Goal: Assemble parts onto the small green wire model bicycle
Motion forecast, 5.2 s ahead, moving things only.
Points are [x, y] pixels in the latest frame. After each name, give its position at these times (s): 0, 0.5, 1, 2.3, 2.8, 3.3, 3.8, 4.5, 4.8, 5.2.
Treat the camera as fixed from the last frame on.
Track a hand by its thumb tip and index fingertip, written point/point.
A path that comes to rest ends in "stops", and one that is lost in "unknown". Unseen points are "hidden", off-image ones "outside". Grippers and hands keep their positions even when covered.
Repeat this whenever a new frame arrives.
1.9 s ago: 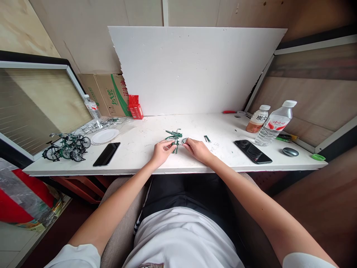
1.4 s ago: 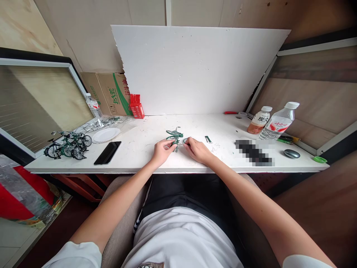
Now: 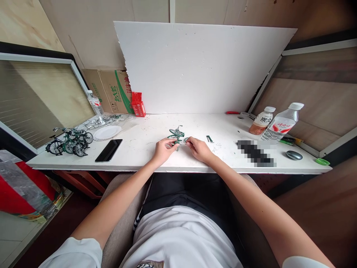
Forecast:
small thin screwdriver: [184, 144] [186, 149] [189, 152] [190, 147] stops

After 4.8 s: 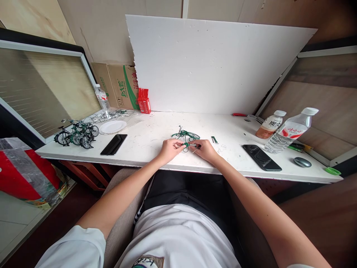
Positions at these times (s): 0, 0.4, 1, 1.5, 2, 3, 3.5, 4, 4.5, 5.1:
small thin screwdriver: [194, 146] [194, 147] [195, 150] [191, 155] stops
right hand: [190, 147]/[187, 145] [190, 147]/[187, 144] [190, 143]/[189, 145] [183, 150]/[184, 148] [184, 148]/[185, 149] [185, 146]/[185, 146] stops

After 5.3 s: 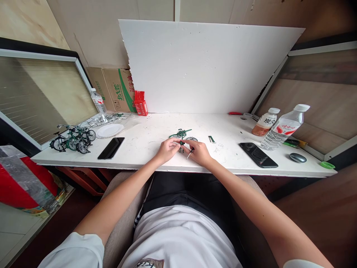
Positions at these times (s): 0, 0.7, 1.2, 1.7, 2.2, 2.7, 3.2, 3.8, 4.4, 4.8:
small thin screwdriver: [190, 153] [189, 153] [188, 155] [186, 154] [186, 154] [186, 150] [185, 153] [186, 139] stops
right hand: [183, 146]/[181, 142] [182, 147]/[181, 142] [181, 150]/[181, 151] [183, 150]/[182, 150] [183, 149]/[182, 150] [183, 149]/[184, 150] [183, 151]/[184, 152] [190, 139]/[188, 141] stops

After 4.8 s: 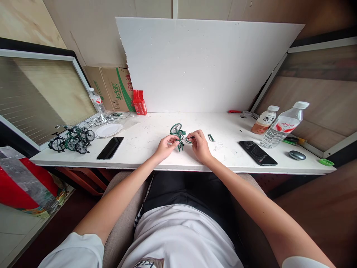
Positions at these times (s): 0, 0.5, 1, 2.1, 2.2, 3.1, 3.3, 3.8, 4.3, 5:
left hand: [179, 142]/[179, 140] [180, 143]/[179, 141] [180, 143]/[179, 141] [180, 143]/[177, 139] [179, 142]/[176, 138] [173, 138]/[170, 135] [176, 140]/[175, 140] [185, 150]/[183, 144] [183, 145]/[181, 142] [180, 140]/[177, 139]
right hand: [191, 139]/[187, 139] [192, 139]/[188, 140] [192, 140]/[187, 140] [193, 135]/[194, 141] [191, 135]/[194, 141] [188, 137]/[198, 142] [187, 138]/[198, 143] [183, 144]/[191, 146] [189, 142]/[182, 144] [189, 137]/[189, 142]

